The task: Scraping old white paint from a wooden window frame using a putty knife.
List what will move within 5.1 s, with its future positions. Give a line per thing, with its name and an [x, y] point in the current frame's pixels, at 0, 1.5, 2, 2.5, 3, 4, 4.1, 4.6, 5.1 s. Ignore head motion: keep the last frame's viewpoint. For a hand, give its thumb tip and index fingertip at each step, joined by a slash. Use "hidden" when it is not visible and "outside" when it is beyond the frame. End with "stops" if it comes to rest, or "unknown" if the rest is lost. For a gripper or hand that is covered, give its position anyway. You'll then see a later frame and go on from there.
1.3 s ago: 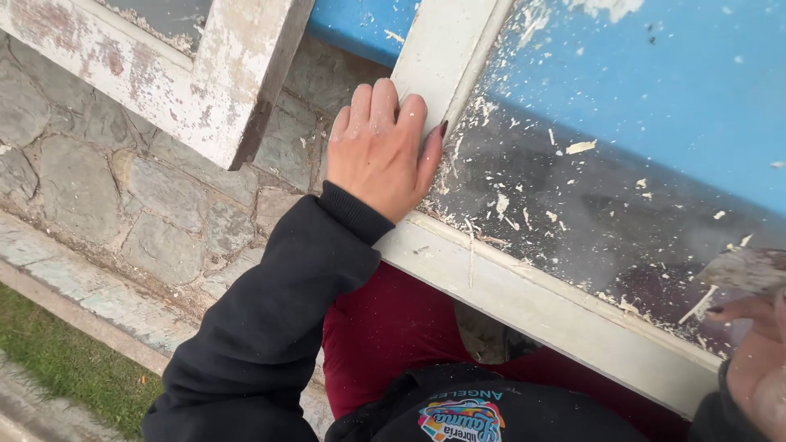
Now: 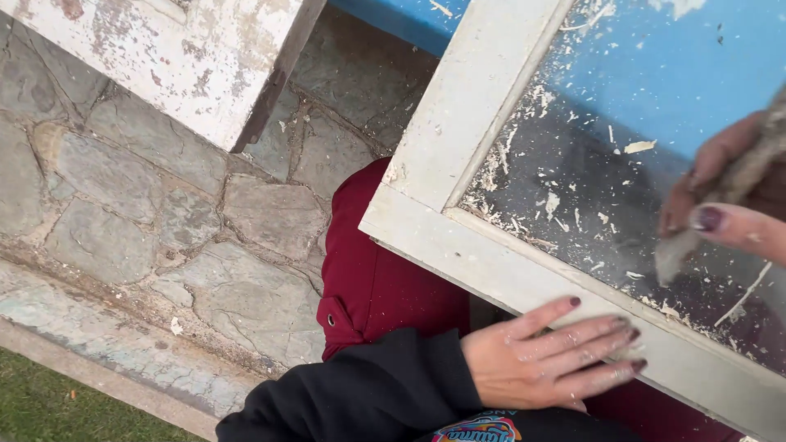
paint-crusted putty knife: [734, 187] [584, 375] [602, 386] [722, 438] outside [687, 396] [673, 381] [697, 393] [671, 400]
left hand: [594, 397]/[626, 348] [535, 291]/[529, 258] [535, 288]/[528, 248] [545, 283]/[527, 238] [544, 285]/[530, 239] [546, 282]/[535, 240] [546, 280]/[535, 239] [545, 270]/[533, 234] [539, 269]/[536, 232]
right hand: [656, 215]/[660, 174] [573, 366]/[576, 339] [595, 376]/[581, 347] [687, 433]/[689, 396] [691, 432]/[660, 397] [684, 406]/[659, 366] [682, 400]/[653, 367] [682, 389]/[657, 355] [665, 391]/[638, 348]

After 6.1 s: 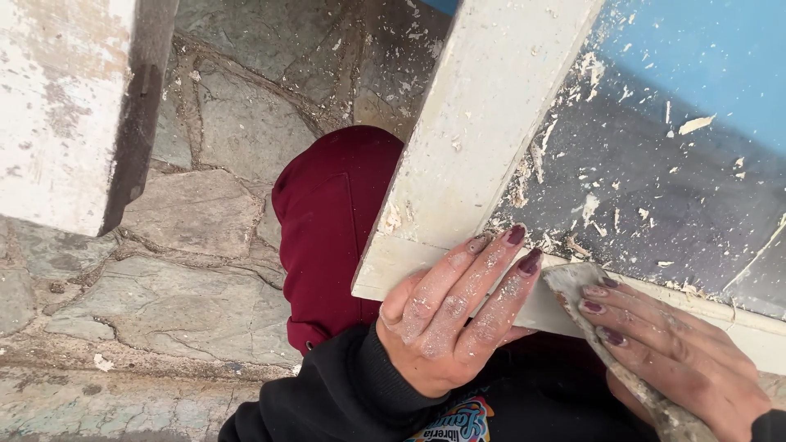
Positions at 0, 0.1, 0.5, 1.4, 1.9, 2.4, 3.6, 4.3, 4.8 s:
paint-crusted putty knife: [629, 374] [629, 377] [633, 379] [620, 372] [618, 364] [573, 395] [635, 391] [700, 354] [725, 331]
left hand: [536, 307]/[537, 259] [535, 306]/[538, 260] [532, 300]/[535, 262] [523, 290]/[528, 284] [526, 297]/[528, 292] [520, 306]/[515, 298] [563, 331]/[548, 257] [565, 331]/[580, 240] [533, 314]/[584, 260]
right hand: [611, 378]/[589, 326] [616, 380]/[592, 328] [613, 384]/[590, 333] [604, 382]/[580, 337] [611, 366]/[580, 320] [542, 376]/[556, 348] [579, 358]/[589, 328] [644, 339]/[708, 327] [668, 293]/[700, 295]

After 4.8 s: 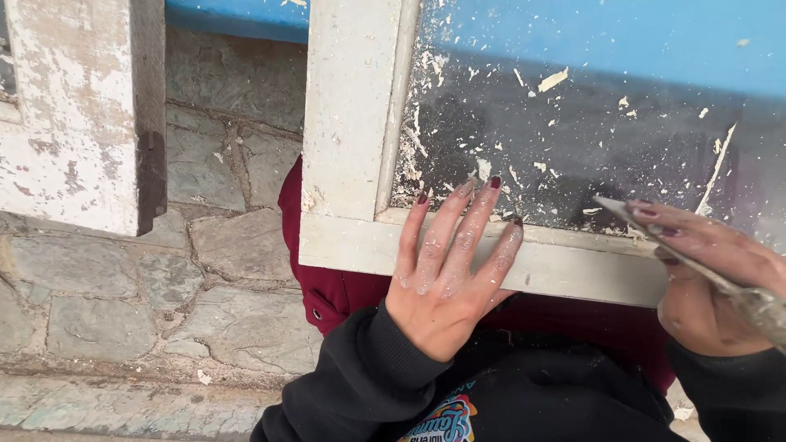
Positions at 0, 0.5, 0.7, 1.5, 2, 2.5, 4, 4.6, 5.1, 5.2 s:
paint-crusted putty knife: [718, 282] outside outside [524, 150] [523, 174] [540, 154] [673, 105] [730, 137] outside outside
left hand: [505, 286]/[516, 226] [648, 259]/[679, 216] [707, 302]/[732, 220] [477, 208]/[461, 162] [461, 221]/[442, 194] [457, 222]/[448, 188] [471, 214]/[467, 180] [483, 215]/[472, 177] [499, 220]/[513, 177] [503, 232]/[533, 194]
right hand: [659, 253]/[672, 247] outside outside [598, 181]/[566, 178] [599, 192]/[589, 180] [617, 179]/[630, 172] [701, 191]/[696, 180] [776, 201]/[735, 182] outside outside

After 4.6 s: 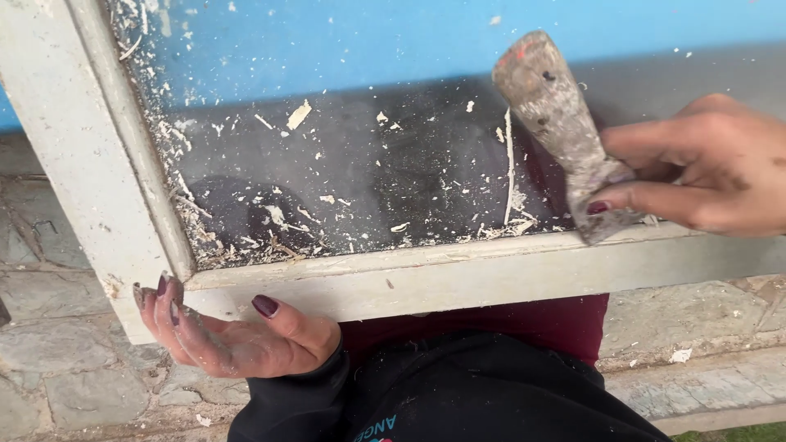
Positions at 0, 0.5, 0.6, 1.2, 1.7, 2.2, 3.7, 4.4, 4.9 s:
paint-crusted putty knife: [567, 138] [673, 132] [690, 127] outside [769, 104] outside [570, 143] [705, 320] [758, 380]
left hand: [258, 309]/[186, 302] [282, 307]/[215, 299] [284, 320]/[221, 317] [324, 316]/[295, 314] [316, 322]/[262, 308] [318, 322]/[256, 303] [349, 300]/[293, 290] [569, 397]/[632, 391] [456, 308]/[484, 249]
right hand: [625, 196]/[583, 183] [713, 198]/[702, 193] [736, 189]/[706, 169] outside [755, 184]/[734, 151] outside [546, 199]/[535, 171] [750, 336]/[778, 314] [742, 386]/[775, 379]

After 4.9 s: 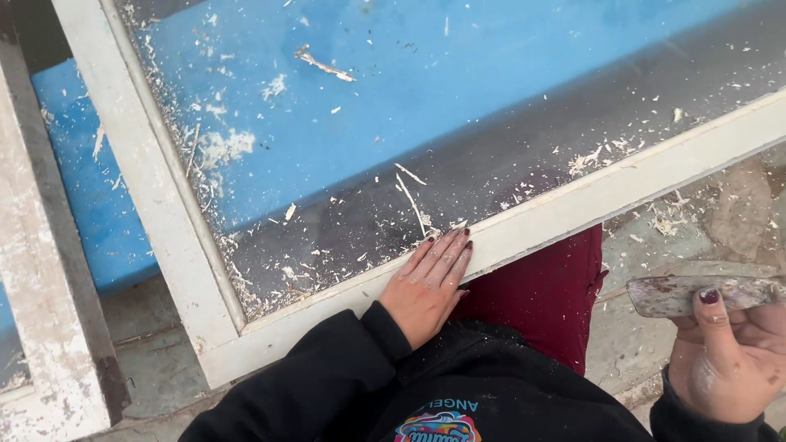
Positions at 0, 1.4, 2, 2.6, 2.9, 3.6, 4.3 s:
paint-crusted putty knife: [718, 295] [474, 195] [512, 218] [537, 207] [546, 210] [611, 192] [651, 155]
left hand: [463, 290]/[467, 242] [454, 219]/[483, 187] [485, 248]/[523, 204] [522, 230]/[553, 190] [531, 234]/[560, 193] [598, 214]/[622, 177] [630, 179]/[652, 147]
right hand: [709, 303]/[731, 290] [529, 251]/[535, 234] [565, 273]/[581, 253] [579, 278]/[595, 258] [602, 281]/[619, 261] [624, 292]/[645, 272] [715, 229]/[754, 203]

